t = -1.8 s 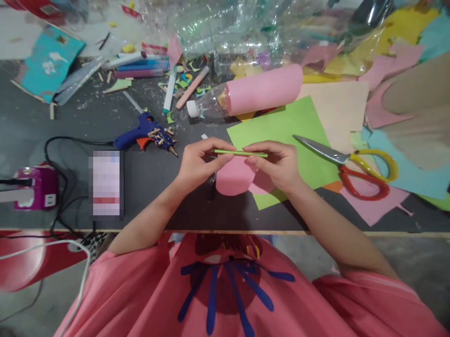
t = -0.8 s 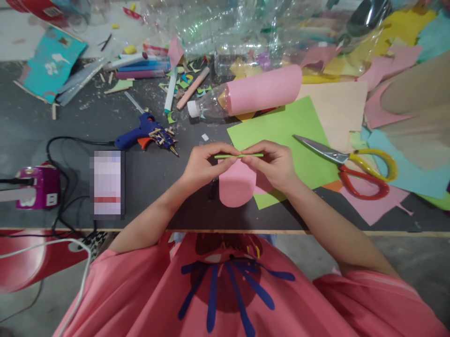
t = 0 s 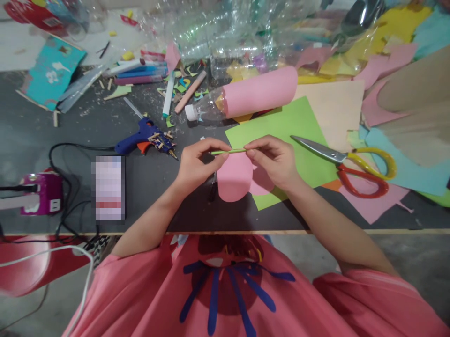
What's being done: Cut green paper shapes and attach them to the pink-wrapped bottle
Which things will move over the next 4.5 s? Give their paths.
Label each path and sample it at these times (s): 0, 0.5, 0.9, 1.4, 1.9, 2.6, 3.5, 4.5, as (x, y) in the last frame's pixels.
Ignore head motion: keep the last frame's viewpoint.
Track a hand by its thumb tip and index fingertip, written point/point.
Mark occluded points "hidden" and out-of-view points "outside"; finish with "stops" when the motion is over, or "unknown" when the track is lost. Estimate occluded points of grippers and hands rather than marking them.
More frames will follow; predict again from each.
pink paper cutout with green strip: (234, 176) (236, 168) (237, 168) (235, 170) (236, 169) (235, 172) (205, 165) (226, 181)
pink paper cutout with green strip: (261, 182) (261, 182) (261, 182) (261, 182) (261, 182) (261, 182) (252, 174) (234, 157)
blue hot glue gun: (144, 136) (144, 136) (144, 136) (144, 136) (141, 134) (121, 117) stops
left hand: (229, 155)/(229, 153) (228, 152)/(217, 147) (227, 151)/(215, 148) (228, 151)/(221, 150) (153, 151)/(142, 133) (159, 127)/(162, 121) (196, 141)/(192, 145) (227, 162)/(228, 156)
right hand: (244, 153)/(244, 152) (249, 147)/(254, 148) (252, 145)/(255, 145) (243, 151)/(251, 150) (247, 148)/(254, 146) (242, 152)/(246, 151) (247, 148)/(248, 147) (232, 160)/(245, 149)

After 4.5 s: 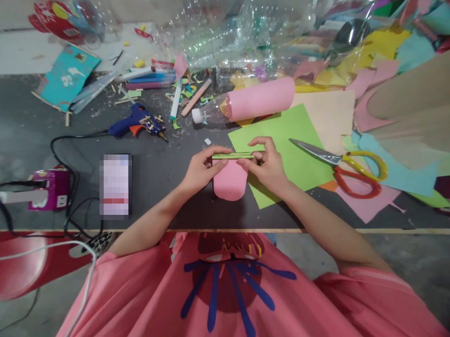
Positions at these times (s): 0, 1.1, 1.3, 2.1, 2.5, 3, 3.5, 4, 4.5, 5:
pink paper cutout with green strip: (229, 180) (192, 167) stops
pink paper cutout with green strip: (238, 156) (197, 153) (195, 153) (195, 153) (195, 153) (195, 153) (195, 153) (195, 153) hidden hidden
green paper sheet: (283, 150) (283, 150) (284, 149) (258, 153) (238, 159) (242, 158) (249, 140) (250, 196) (243, 193) (259, 204)
left hand: (230, 161)/(231, 156) (232, 167)/(237, 165) (235, 170)/(238, 172) (223, 154)/(226, 140) (203, 140)/(194, 109) (201, 134)/(203, 119) (213, 145)/(212, 144) (230, 171)/(228, 168) (213, 146)/(215, 148) (212, 147)/(214, 145)
right hand: (235, 160)/(247, 149) (238, 164)/(241, 147) (238, 168)/(238, 141) (235, 169)/(237, 175) (303, 112)/(292, 117) (284, 121)/(289, 129) (323, 110)/(319, 116) (243, 158)/(239, 146) (259, 150)/(255, 150) (272, 158)/(267, 160)

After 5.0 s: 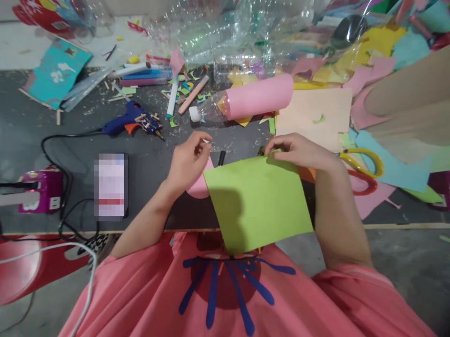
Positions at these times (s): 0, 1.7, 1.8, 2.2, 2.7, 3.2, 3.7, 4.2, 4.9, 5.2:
pink paper cutout with green strip: (200, 184) (180, 168) (176, 169) (178, 178) stops
pink paper cutout with green strip: hidden (190, 153) (186, 154) (194, 171) stops
green paper sheet: (259, 202) hidden hidden hidden (273, 164) (258, 178) (246, 171) stops
black pen: (221, 159) (165, 178) (161, 179) (155, 180) stops
left hand: (210, 145)/(212, 143) (213, 181)/(213, 159) (208, 181)/(209, 160) (239, 207)/(248, 176) (293, 222)/(302, 194) (255, 202)/(255, 184) (223, 201)/(226, 183) (201, 199)/(213, 182) (200, 203)/(202, 180) (211, 207)/(194, 179)

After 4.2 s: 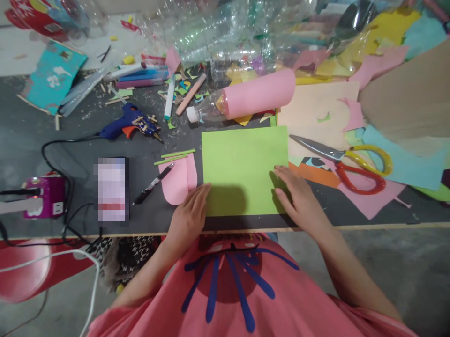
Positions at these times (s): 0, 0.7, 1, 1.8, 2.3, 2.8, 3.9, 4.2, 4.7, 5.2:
green paper sheet: (245, 171) (245, 171) (245, 171) (245, 171) (253, 176) (251, 178) (248, 175) (249, 173) (249, 180) (248, 180)
left hand: (202, 202)/(213, 184) (201, 205)/(202, 182) (212, 209)/(193, 182) (213, 209)/(207, 186) (211, 209)/(217, 197) (224, 208)/(231, 189) unknown
right hand: (275, 190)/(270, 172) (286, 187)/(295, 159) (289, 181)/(306, 153) (282, 139)/(275, 128) (267, 135)/(265, 138) (264, 138)/(264, 141) (272, 144)/(260, 142) (264, 135)/(258, 136) (268, 156)/(259, 159) (267, 154)/(257, 155)

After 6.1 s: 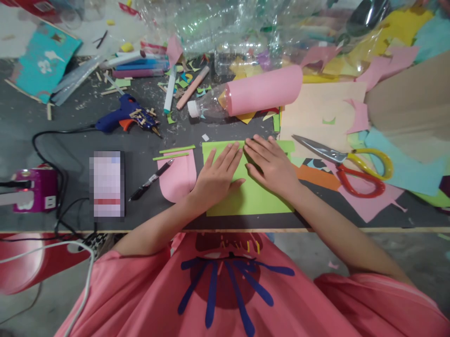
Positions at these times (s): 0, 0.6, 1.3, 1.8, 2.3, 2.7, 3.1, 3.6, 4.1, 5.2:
left hand: (245, 179)/(242, 150) (245, 178)/(242, 149) (244, 178)/(241, 150) (244, 178)/(241, 149) (245, 178)/(240, 150) (245, 177)/(240, 149) (244, 177)/(240, 149) (243, 177)/(240, 150) (230, 170)/(222, 146) (242, 164)/(240, 147)
right hand: (247, 164)/(238, 149) (247, 161)/(239, 147) (251, 161)/(241, 157) (251, 161)/(242, 157) (251, 160)/(242, 155) (250, 161)/(240, 152) (258, 161)/(250, 159) (280, 159)/(278, 147) (284, 158)/(284, 141) (250, 161)/(242, 158)

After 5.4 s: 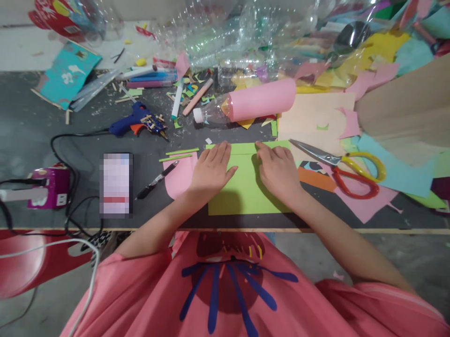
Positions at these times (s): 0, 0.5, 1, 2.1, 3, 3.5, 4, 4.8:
green paper sheet: (248, 179) (249, 178) (250, 178) (245, 100) (227, 94) (216, 88) (222, 85) (223, 91)
red and yellow scissors: (340, 162) (340, 162) (340, 162) (340, 162) (359, 183) (291, 203) (283, 193) (271, 189)
left hand: (235, 166)/(229, 146) (222, 170)/(220, 150) (232, 164)/(229, 145) (225, 143)/(226, 148) (208, 136)/(214, 128) (218, 141)/(218, 137) (221, 145)/(215, 144) (220, 145)/(216, 142)
right hand: (265, 162)/(254, 156) (278, 159)/(279, 145) (271, 150)/(268, 146) (337, 170)/(333, 153) (332, 195)/(340, 184) (300, 227)/(294, 224) (288, 207)/(285, 212) (274, 203)/(264, 207)

